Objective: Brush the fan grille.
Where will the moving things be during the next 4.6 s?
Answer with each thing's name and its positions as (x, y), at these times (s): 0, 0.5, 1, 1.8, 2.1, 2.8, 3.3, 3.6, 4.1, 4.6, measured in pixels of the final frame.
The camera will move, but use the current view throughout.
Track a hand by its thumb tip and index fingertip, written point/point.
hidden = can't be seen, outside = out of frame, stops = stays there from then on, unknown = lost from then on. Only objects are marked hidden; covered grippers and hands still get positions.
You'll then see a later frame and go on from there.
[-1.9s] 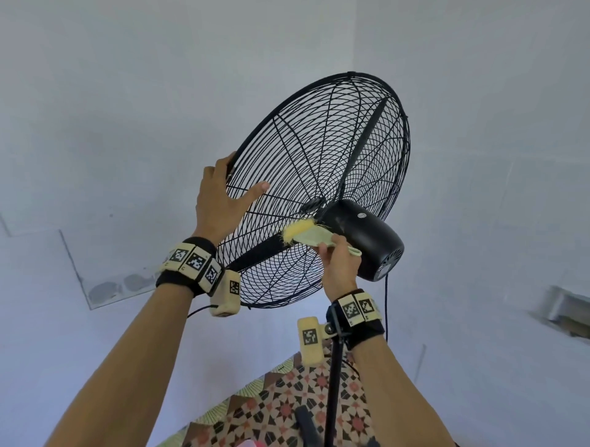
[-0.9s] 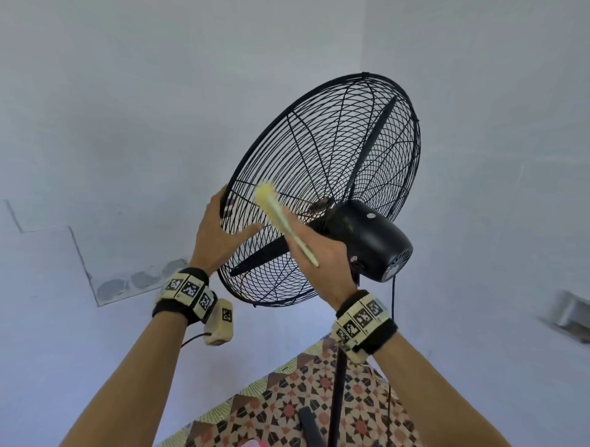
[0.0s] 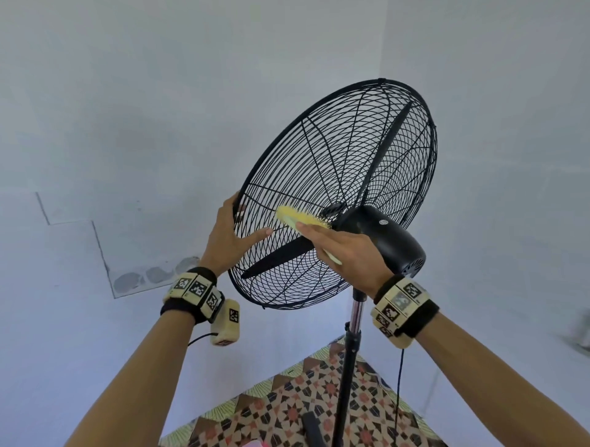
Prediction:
yellow cleaning brush: (302, 222) (280, 215) (263, 218) (246, 208) (253, 205) (268, 223) (237, 195) (255, 207) (295, 224) (323, 227)
right hand: (319, 247)/(304, 225) (297, 237)/(281, 215) (280, 238)/(264, 215) (259, 224)/(244, 196) (243, 200)/(247, 192) (236, 194)/(241, 189) (235, 190)/(222, 166) (270, 218)/(248, 192) (315, 247)/(294, 219) (333, 247)/(319, 217)

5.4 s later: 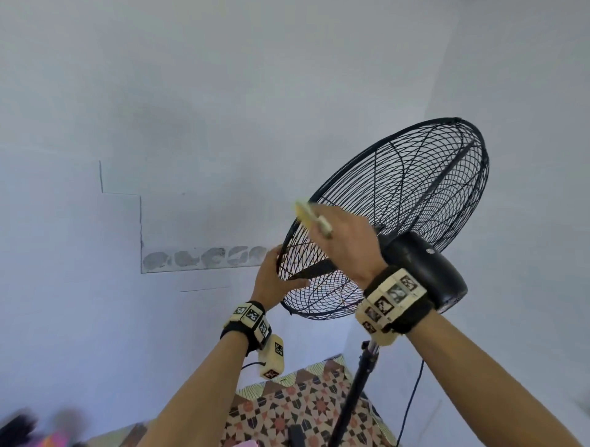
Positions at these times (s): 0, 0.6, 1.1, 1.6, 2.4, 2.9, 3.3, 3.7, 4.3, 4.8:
yellow cleaning brush: (310, 218) (294, 244) (288, 272) (293, 273) (309, 267) (354, 235) (322, 278) (314, 281) (321, 278) (358, 244)
black pedestal fan: (387, 231) (383, 232) (385, 232) (386, 232) (389, 232) (394, 232) (398, 233) (400, 234) stops
left hand: (311, 281)/(287, 251) (305, 282)/(287, 255) (303, 282)/(286, 257) (308, 284)/(291, 258) (312, 281)/(289, 253) (298, 232)/(298, 219) (328, 210)/(317, 197) (333, 216)/(315, 198) stops
right hand: (311, 221)/(311, 205) (300, 248)/(296, 229) (304, 277)/(292, 261) (307, 279)/(296, 263) (325, 273)/(316, 261) (366, 252)/(362, 232) (340, 311)/(328, 285) (334, 314)/(318, 289) (328, 305)/(323, 291) (373, 268)/(373, 254)

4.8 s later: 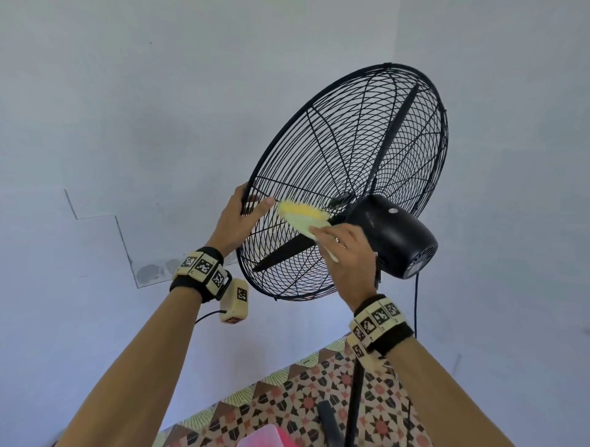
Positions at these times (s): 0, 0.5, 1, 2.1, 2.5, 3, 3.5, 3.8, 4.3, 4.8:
yellow cleaning brush: (305, 219) (308, 225) (301, 240) (327, 225) (326, 230) (324, 251) (332, 238) (324, 247) (336, 233) (348, 249)
left hand: (271, 196)/(259, 186) (284, 203)/(258, 192) (279, 204)/(253, 193) (286, 214)/(255, 190) (286, 215)/(256, 190) (283, 217)/(252, 191) (284, 217)/(255, 192) (281, 219)/(253, 193) (284, 219)/(253, 192) (287, 220)/(256, 193)
right hand: (326, 240)/(320, 226) (324, 256)/(313, 233) (318, 272)/(303, 244) (342, 254)/(333, 229) (342, 261)/(331, 235) (345, 275)/(329, 252) (351, 267)/(338, 242) (344, 268)/(329, 249) (351, 261)/(345, 237) (349, 265)/(359, 248)

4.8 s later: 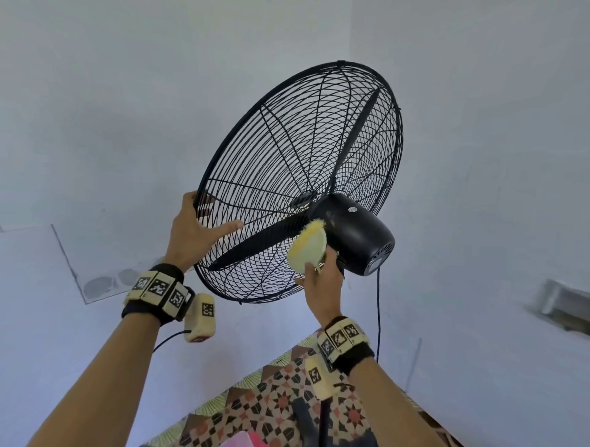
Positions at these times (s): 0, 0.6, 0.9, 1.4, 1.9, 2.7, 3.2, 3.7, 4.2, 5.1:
yellow cleaning brush: (308, 248) (294, 249) (299, 241) (293, 245) (282, 256) (259, 272) (271, 268) (281, 259) (259, 268) (237, 305)
black pedestal fan: (313, 199) (310, 200) (309, 200) (309, 200) (305, 201) (304, 201) (302, 202) (302, 202) (300, 202) (291, 206)
left hand: (242, 222)/(209, 195) (240, 223)/(207, 198) (240, 224)/(206, 199) (240, 222)/(206, 197) (238, 223)/(204, 198) (230, 242)/(206, 215) (228, 246)/(206, 219) (223, 242)/(206, 219) (223, 243)/(205, 220) (225, 254)/(209, 229)
right hand: (310, 264)/(319, 246) (304, 253)/(314, 242) (308, 246)/(323, 235) (303, 250)/(314, 237) (299, 258)/(304, 247) (269, 280)/(286, 265) (285, 273)/(299, 259) (287, 270)/(304, 258) (264, 281)/(287, 269) (256, 316)/(268, 292)

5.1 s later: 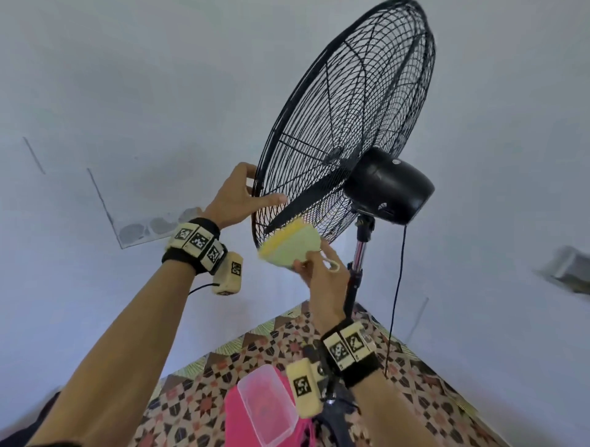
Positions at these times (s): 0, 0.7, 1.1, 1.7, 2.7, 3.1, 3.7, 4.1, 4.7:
yellow cleaning brush: (291, 245) (270, 256) (295, 252) (273, 248) (281, 281) (272, 269) (272, 260) (276, 267) (276, 250)
black pedestal fan: (348, 153) (343, 156) (338, 157) (336, 156) (336, 156) (344, 154) (349, 154) stops
right hand: (310, 256)/(319, 236) (273, 270)/(273, 264) (286, 262)/(285, 252) (276, 258)/(273, 250) (281, 292)/(278, 289) (277, 276)/(275, 269) (278, 266)/(280, 255) (279, 274)/(280, 267) (285, 256)/(283, 254)

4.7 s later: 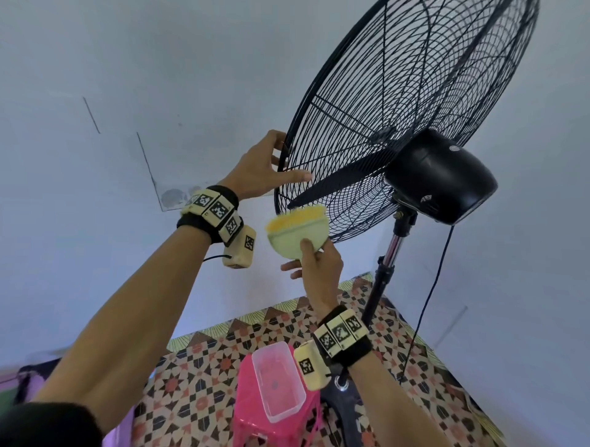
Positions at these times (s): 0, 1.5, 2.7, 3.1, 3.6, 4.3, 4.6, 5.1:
yellow cleaning brush: (298, 233) (316, 227) (325, 200) (325, 204) (337, 211) (341, 194) (349, 196) (355, 185)
black pedestal fan: (395, 133) (413, 127) (406, 126) stops
left hand: (310, 174)/(291, 143) (308, 166)/(280, 146) (304, 168)/(279, 151) stops
right hand: (307, 241)/(305, 238) (323, 232)/(321, 232) (328, 209)/(327, 209) (329, 213)/(325, 212) (341, 215)/(338, 213) (347, 201)/(343, 197) (361, 201)/(382, 182) (364, 193)/(384, 179)

